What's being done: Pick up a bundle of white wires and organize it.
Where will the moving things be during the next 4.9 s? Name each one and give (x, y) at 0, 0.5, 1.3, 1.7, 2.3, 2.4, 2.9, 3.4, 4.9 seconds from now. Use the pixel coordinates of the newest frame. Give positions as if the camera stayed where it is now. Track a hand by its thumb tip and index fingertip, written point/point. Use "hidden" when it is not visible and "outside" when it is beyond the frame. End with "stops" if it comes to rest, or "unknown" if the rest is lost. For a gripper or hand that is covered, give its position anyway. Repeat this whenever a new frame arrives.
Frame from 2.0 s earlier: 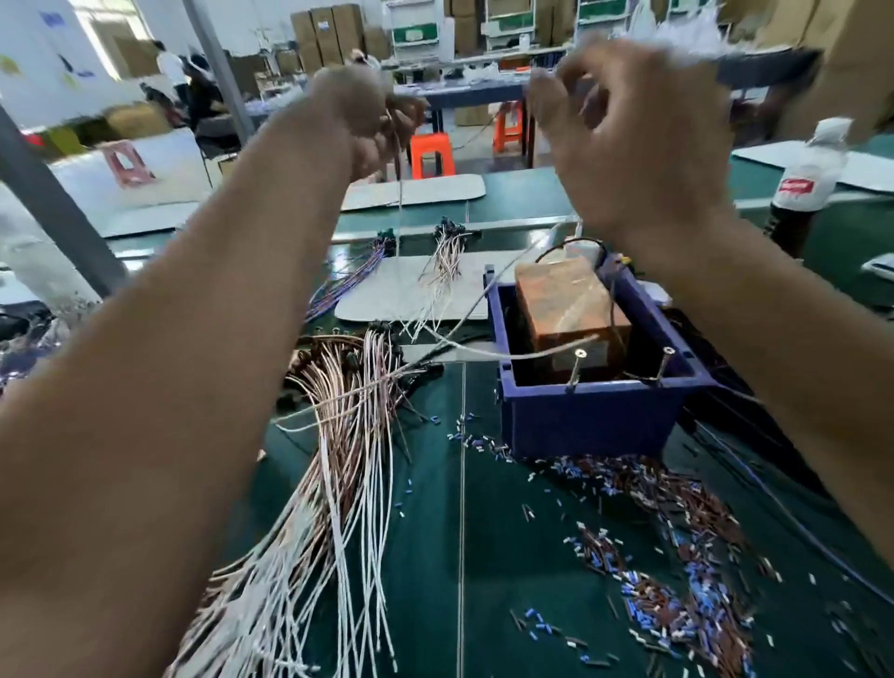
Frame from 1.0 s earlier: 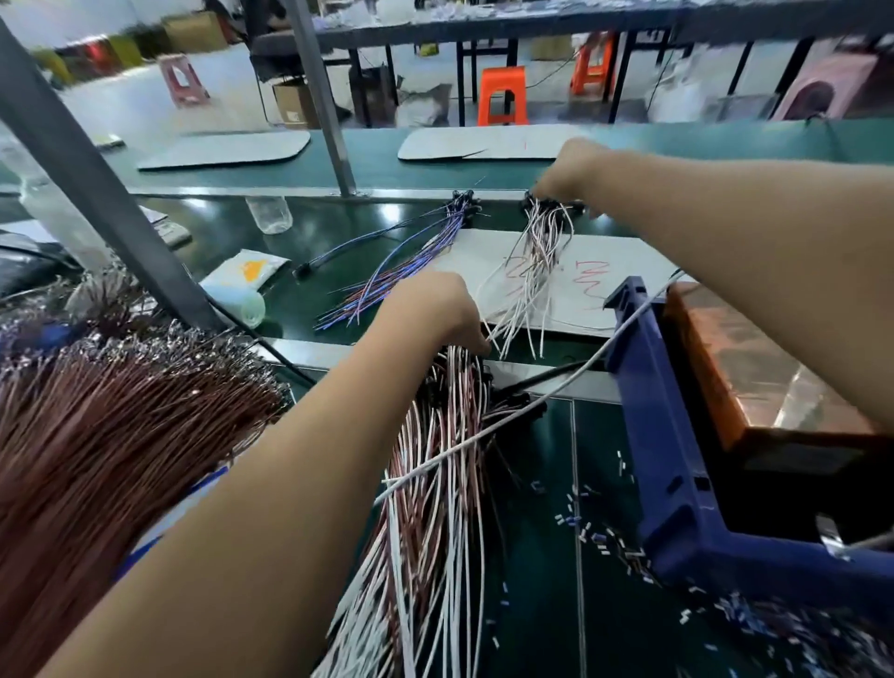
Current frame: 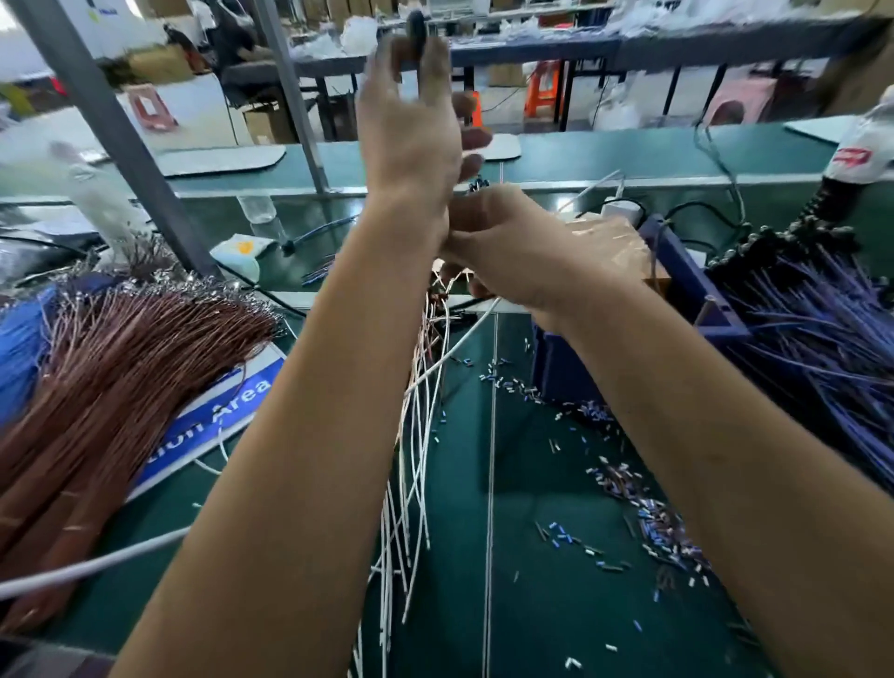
white and brown wire with black indicator lamp: (444, 231) (593, 346) (671, 407) (645, 411) (652, 383) (666, 390) (613, 509) (608, 580) (636, 512)
left hand: (431, 45)/(434, 61) (599, 240)/(597, 279) (625, 404)/(609, 422) (620, 411)/(614, 424) (607, 399)/(612, 413) (620, 413)/(616, 425) (582, 365)/(603, 370) (635, 382)/(662, 401) (597, 364)/(631, 369)
right hand: (429, 241)/(427, 266) (621, 329)/(630, 336) (696, 369)/(695, 375) (657, 399)/(650, 407) (690, 362)/(644, 394) (735, 351)/(687, 363) (716, 358)/(707, 417) (625, 423)/(628, 471) (705, 364)/(694, 386)

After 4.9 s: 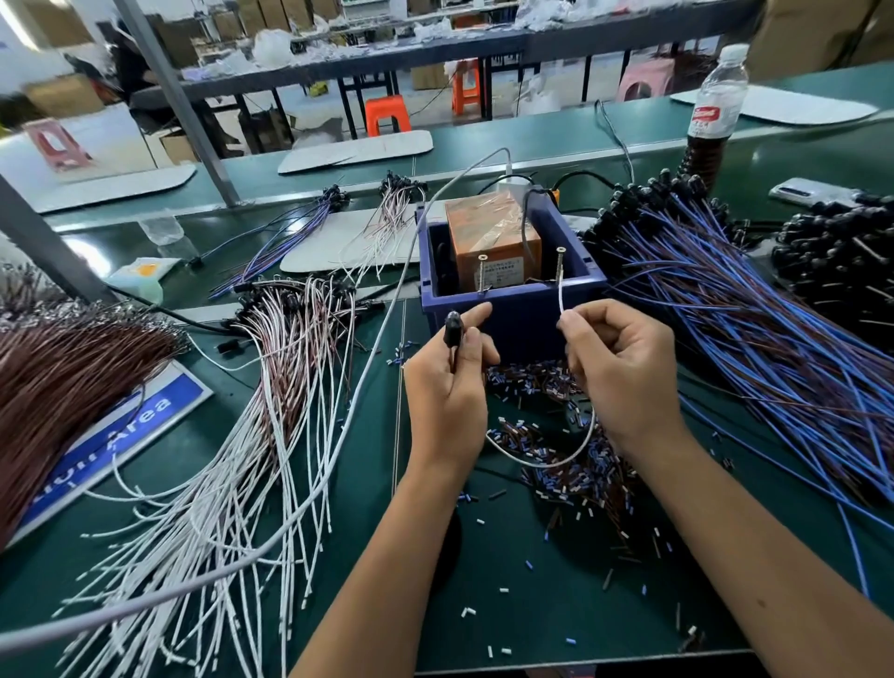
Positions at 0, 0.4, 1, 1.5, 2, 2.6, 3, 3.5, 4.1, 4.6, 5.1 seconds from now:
white and brown wire with black indicator lamp: (520, 460) (513, 454) (530, 463) outside outside outside outside hidden hidden hidden hidden
white and brown wire with black indicator lamp: hidden hidden hidden hidden hidden hidden hidden hidden hidden (342, 414) (373, 313)
left hand: (469, 327)/(497, 326) (458, 310)/(464, 320) (477, 302)/(487, 314) (853, 213)/(857, 229) outside outside outside (890, 255)/outside (342, 345)/(342, 346) (339, 332)/(339, 326) (339, 279)/(344, 283)
right hand: (567, 312)/(561, 335) (562, 315)/(556, 335) (567, 316)/(566, 341) outside outside outside outside outside (381, 406)/(394, 404) (348, 394)/(351, 417) (370, 328)/(375, 379)

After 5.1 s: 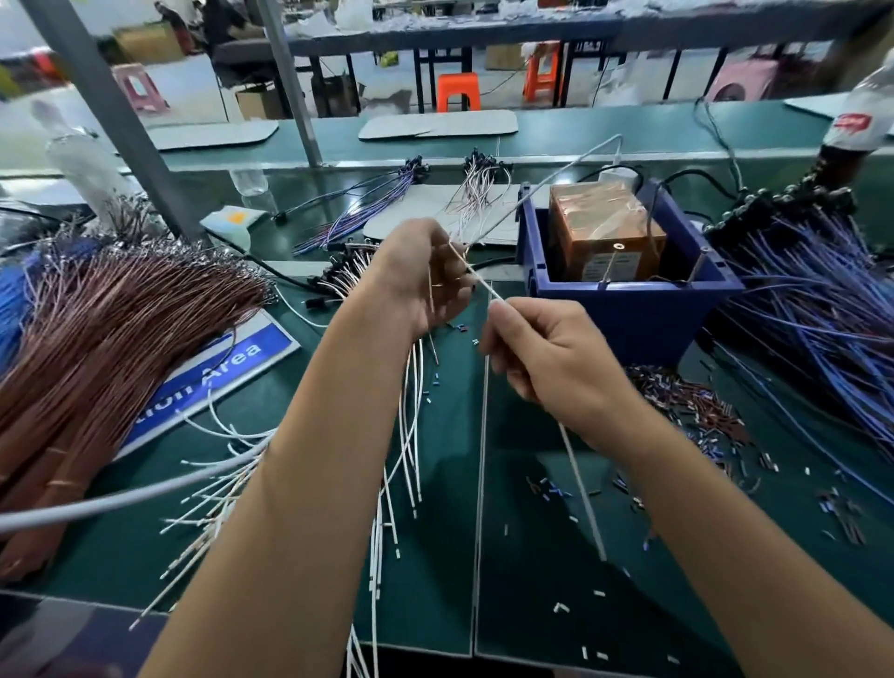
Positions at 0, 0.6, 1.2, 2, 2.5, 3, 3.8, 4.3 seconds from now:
white and brown wire with black indicator lamp: (489, 289) (653, 322) (616, 326) (631, 372) (641, 368) (654, 353) (611, 493) (564, 493)
left hand: (451, 250)/(461, 254) (515, 248)/(522, 294) (498, 251)/(517, 301) (633, 381)/(628, 353) (629, 369)/(626, 375) (602, 347)/(605, 359) (635, 339)/(638, 350) (654, 360)/(655, 374)
right hand: (490, 304)/(487, 357) (757, 321)/(680, 294) (658, 367)/(649, 349) (655, 356)/(664, 350) (658, 360)/(658, 362) (761, 364)/(733, 350) (644, 377)/(643, 401) (707, 322)/(667, 351)

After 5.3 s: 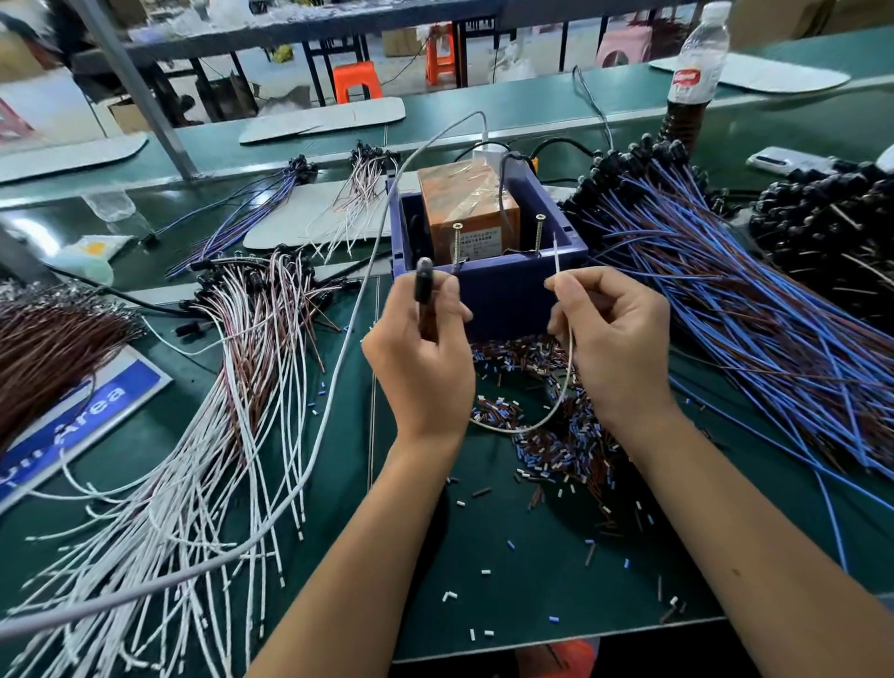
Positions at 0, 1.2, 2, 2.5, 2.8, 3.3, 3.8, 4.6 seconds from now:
white and brown wire with black indicator lamp: (503, 429) (506, 425) (503, 420) (502, 419) (504, 419) (500, 416) (505, 415) (490, 410)
left hand: (443, 280)/(447, 296) (444, 266)/(453, 276) (435, 275)/(449, 267) (434, 275)/(447, 267) (434, 275)/(447, 269) (423, 274)/(436, 268) (440, 274)/(456, 275) (398, 269)/(413, 269)

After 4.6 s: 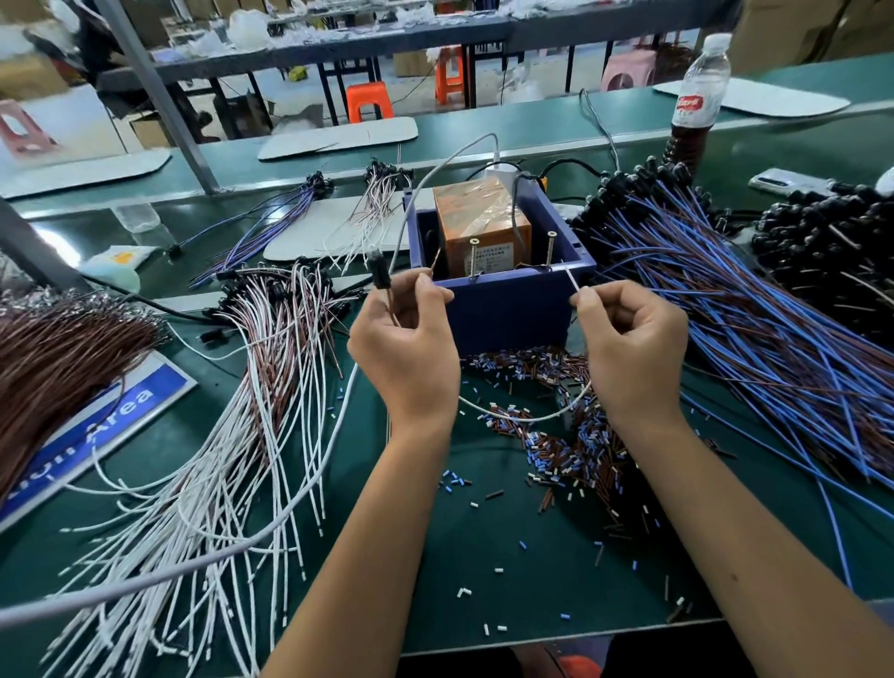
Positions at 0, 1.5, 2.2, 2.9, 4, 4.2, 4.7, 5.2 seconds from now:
white and brown wire with black indicator lamp: (503, 417) (352, 196) hidden hidden hidden hidden hidden hidden
white and brown wire with black indicator lamp: hidden hidden (275, 226) (458, 287) (547, 329) (542, 338) (550, 342) (528, 404)
left hand: (418, 282)/(432, 282) (291, 257)/(286, 247) (189, 71)/(186, 68) (350, 220)/(362, 227) (513, 347)/(507, 359) (519, 350)/(513, 360) (513, 362)/(511, 374) (497, 323)/(499, 339)
right hand: (585, 290)/(572, 313) (352, 156)/(350, 177) (264, 129)/(249, 196) (555, 241)/(477, 272) (534, 316)/(541, 332) (542, 313)/(546, 329) (643, 264)/(626, 288) (682, 246)/(648, 258)

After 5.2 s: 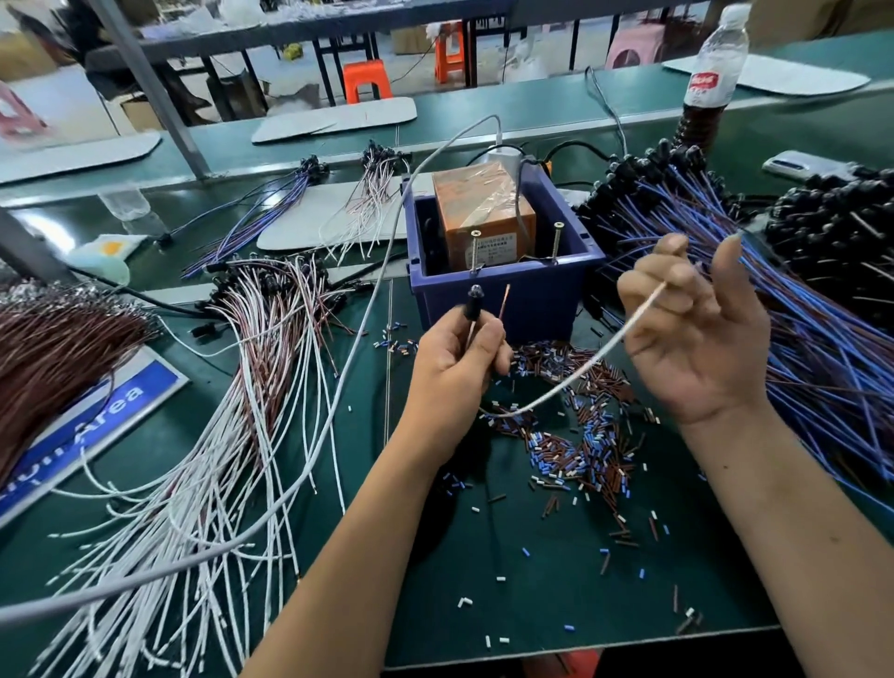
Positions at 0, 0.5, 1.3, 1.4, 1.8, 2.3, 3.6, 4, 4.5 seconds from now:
white and brown wire with black indicator lamp: (531, 405) (511, 504) (455, 481) (458, 502) (493, 505) (517, 466) (530, 436) (813, 433) outside
left hand: (499, 319)/(501, 336) (529, 338)/(533, 348) (521, 354)/(512, 371) (520, 352)/(512, 372) (511, 329)/(514, 343) (481, 304)/(490, 318) (441, 279)/(454, 291) (762, 254)/(769, 246) outside
right hand: (698, 238)/(662, 250) (551, 316)/(520, 309) (559, 304)/(520, 313) (587, 283)/(544, 289) (531, 327)/(514, 322) (563, 289)/(560, 301) (590, 281)/(585, 295) outside outside

